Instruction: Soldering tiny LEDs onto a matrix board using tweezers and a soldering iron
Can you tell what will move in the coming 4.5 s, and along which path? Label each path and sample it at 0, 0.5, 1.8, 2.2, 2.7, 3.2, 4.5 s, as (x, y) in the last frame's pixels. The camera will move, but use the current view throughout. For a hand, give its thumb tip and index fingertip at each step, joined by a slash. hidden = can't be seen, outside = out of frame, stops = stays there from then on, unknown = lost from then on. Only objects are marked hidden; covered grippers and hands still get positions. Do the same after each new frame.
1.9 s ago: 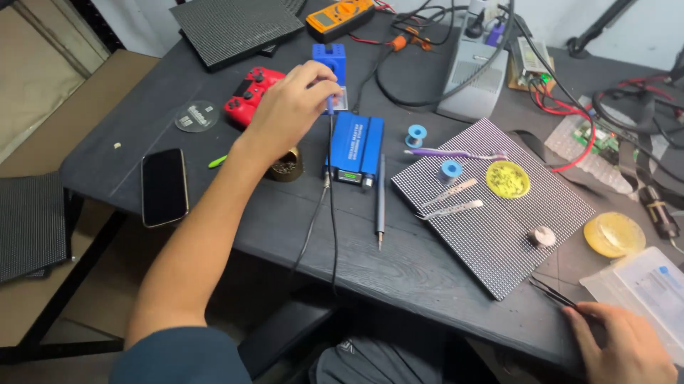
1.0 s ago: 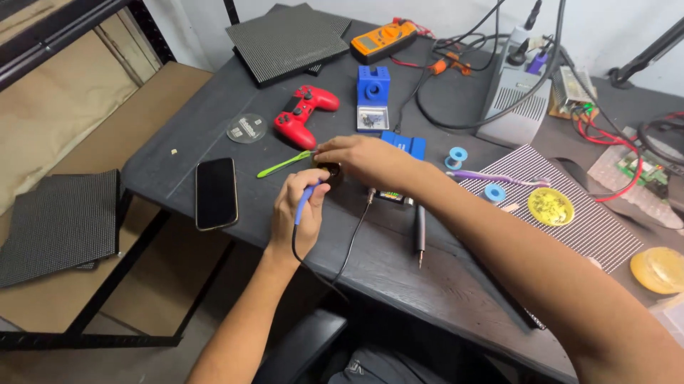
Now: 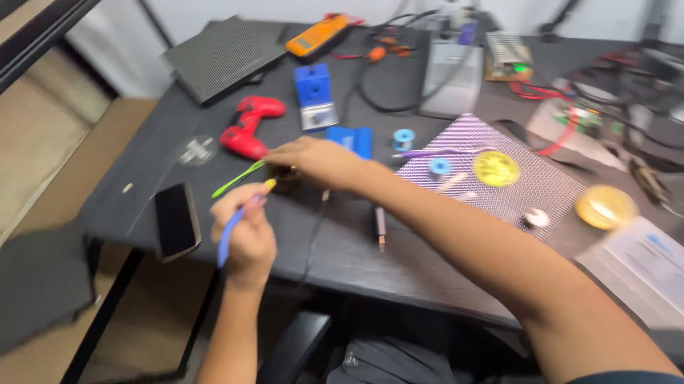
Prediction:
soldering iron with yellow and blue handle: (263, 190) (493, 234) outside (632, 344) (560, 319) (554, 305) (499, 377)
black tweezers: hidden (626, 270) (611, 284) (594, 186) (565, 195) (553, 196) (548, 208)
left hand: (251, 204)/(254, 196) (467, 299)/(472, 288) (581, 276)/(591, 276) (568, 202)/(571, 213) (544, 217)/(557, 212) (537, 223)/(549, 209) (529, 229)/(545, 222)
right hand: (302, 172)/(268, 163) (489, 279)/(505, 236) outside (625, 366)/(620, 358) (554, 318)/(562, 329) (543, 311)/(534, 307) outside/(503, 380)

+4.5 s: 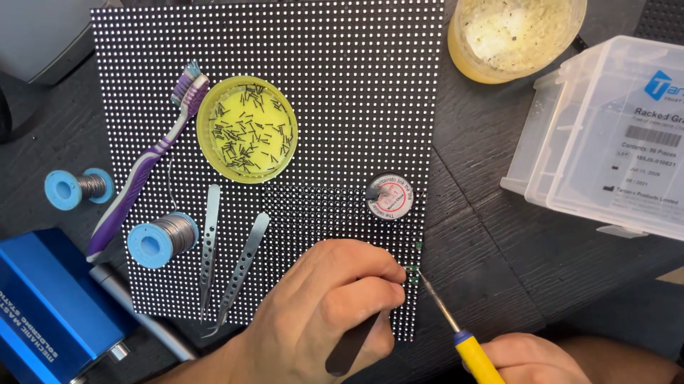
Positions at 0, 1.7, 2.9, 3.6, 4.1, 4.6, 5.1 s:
left hand: (379, 291)/(392, 292) (393, 296)/(401, 303) (394, 297)/(401, 302) (394, 295)/(401, 302) (393, 295)/(401, 302) (395, 299)/(400, 300) (396, 300)/(401, 302)

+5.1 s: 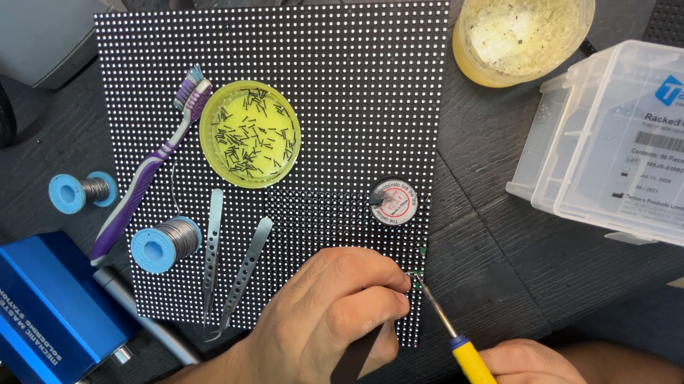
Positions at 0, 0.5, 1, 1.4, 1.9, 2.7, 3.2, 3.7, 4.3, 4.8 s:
soldering iron with yellow and blue handle: (473, 363) (474, 363) (475, 363) (477, 363) (474, 363) (474, 364) (474, 364) (474, 364) (482, 363) (496, 361)
left hand: (394, 302)/(399, 303) (393, 299)/(400, 305) (393, 299)/(400, 304) (392, 299)/(398, 301) (392, 298)/(399, 302) (390, 299)/(400, 301) (388, 298)/(398, 302) (388, 298)/(398, 302) (391, 296)/(401, 304) (377, 296)/(389, 305)

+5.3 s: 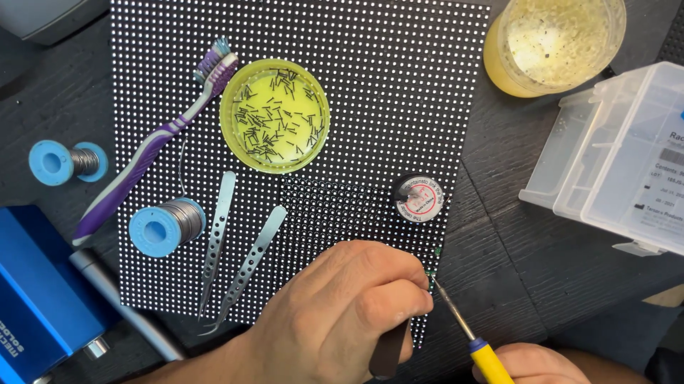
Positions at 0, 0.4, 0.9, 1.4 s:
right hand: outside/(491, 370) (615, 381)/(580, 360) (666, 383)/(623, 357) outside/(487, 373)

